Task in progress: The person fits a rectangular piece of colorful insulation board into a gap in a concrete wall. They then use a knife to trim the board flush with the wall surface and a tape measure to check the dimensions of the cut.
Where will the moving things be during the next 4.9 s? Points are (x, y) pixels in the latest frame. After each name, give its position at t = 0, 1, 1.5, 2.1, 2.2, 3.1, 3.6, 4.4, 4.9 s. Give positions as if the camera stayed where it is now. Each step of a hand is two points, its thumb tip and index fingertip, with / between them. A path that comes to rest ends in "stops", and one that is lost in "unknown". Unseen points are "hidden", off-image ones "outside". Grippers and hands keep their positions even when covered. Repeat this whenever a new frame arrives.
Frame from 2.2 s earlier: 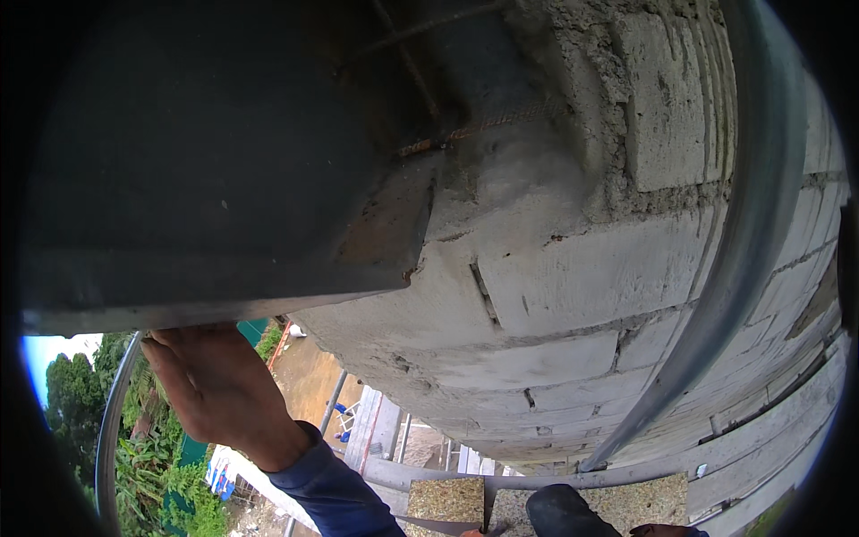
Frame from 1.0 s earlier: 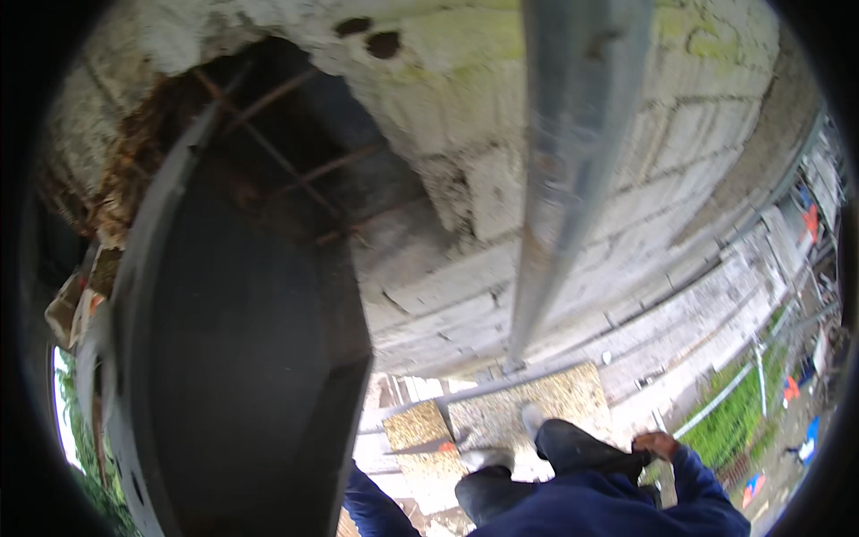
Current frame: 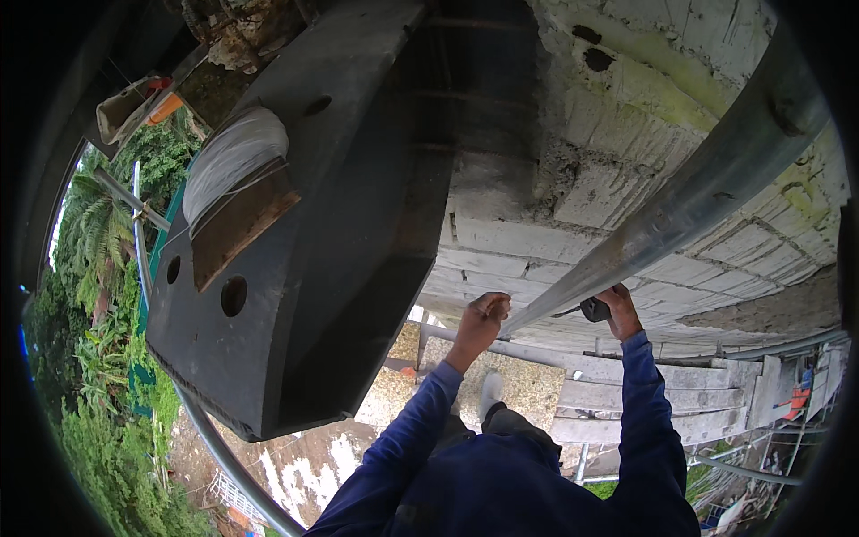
orange and black tape measure: (595, 310) (559, 260) (595, 243) (570, 219) (569, 218) (564, 214) (565, 212) (614, 334) (587, 406)
left hand: (505, 304)/(509, 298) (553, 261)/(556, 267) (492, 224)/(488, 221) (479, 367)/(465, 355) (462, 390)/(449, 382) (413, 429)/(416, 436) (417, 426)/(421, 433) (407, 424)/(410, 427) (410, 401)/(407, 401)
right hand: (597, 291)/(593, 275) (556, 278)/(551, 256) (607, 265)/(602, 246) (573, 233)/(577, 225) (572, 230)/(573, 221) (565, 229)/(568, 221) (583, 228)/(583, 219) (613, 326)/(617, 316) (580, 411)/(586, 405)

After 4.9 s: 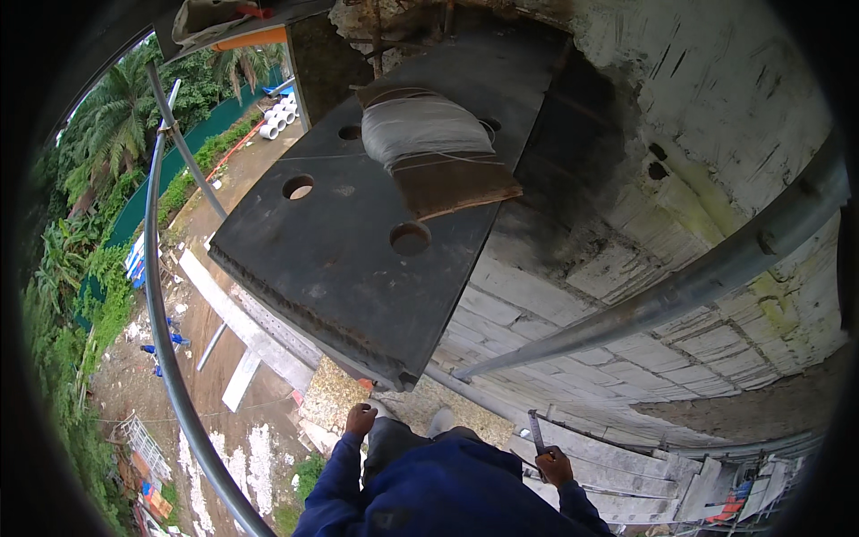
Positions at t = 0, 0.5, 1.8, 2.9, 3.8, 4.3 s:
orange and black tape measure: (544, 456) (479, 415) (401, 391) (366, 395) stops
left hand: (375, 410)/(370, 409) (438, 402)/(433, 394) (371, 377)/(372, 374) (349, 388)/(353, 389) (331, 372)/(331, 374) (332, 371)/(332, 375)
right hand: (536, 459)/(542, 455) (476, 422)/(476, 409) (397, 395)/(402, 388) (362, 398)/(366, 394) (360, 389)/(365, 389) (363, 390)/(368, 388)

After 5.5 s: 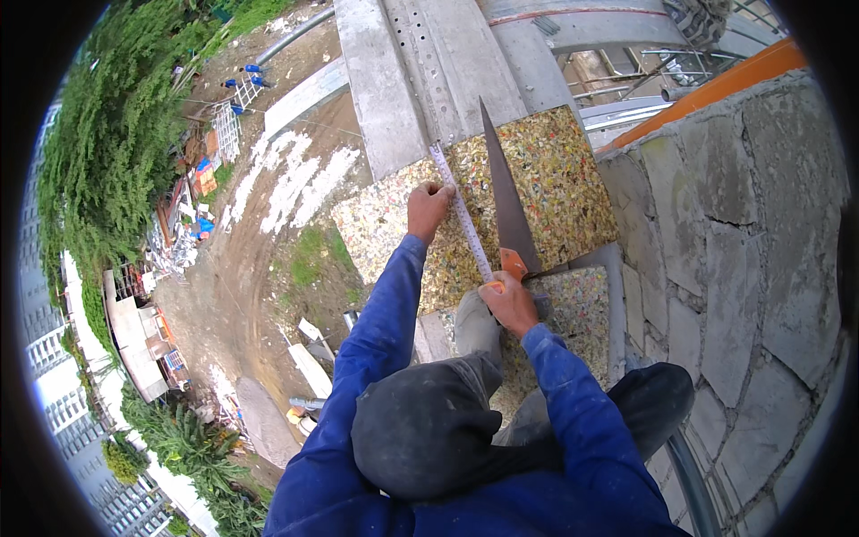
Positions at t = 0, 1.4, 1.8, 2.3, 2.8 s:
orange and black tape measure: (493, 285) (571, 349) hidden hidden hidden
hand saw with orange handle: (509, 208) (509, 208) (509, 212) (516, 219) (486, 219)
left hand: (448, 189)/(445, 194) (447, 187)/(430, 156) (449, 171)/(434, 152) (446, 158)/(439, 150) (447, 156)/(441, 155)
right hand: (483, 290)/(493, 281) (557, 346)/(596, 344) (508, 297)/(522, 262) (537, 307)/(548, 269) (510, 276)/(519, 249)

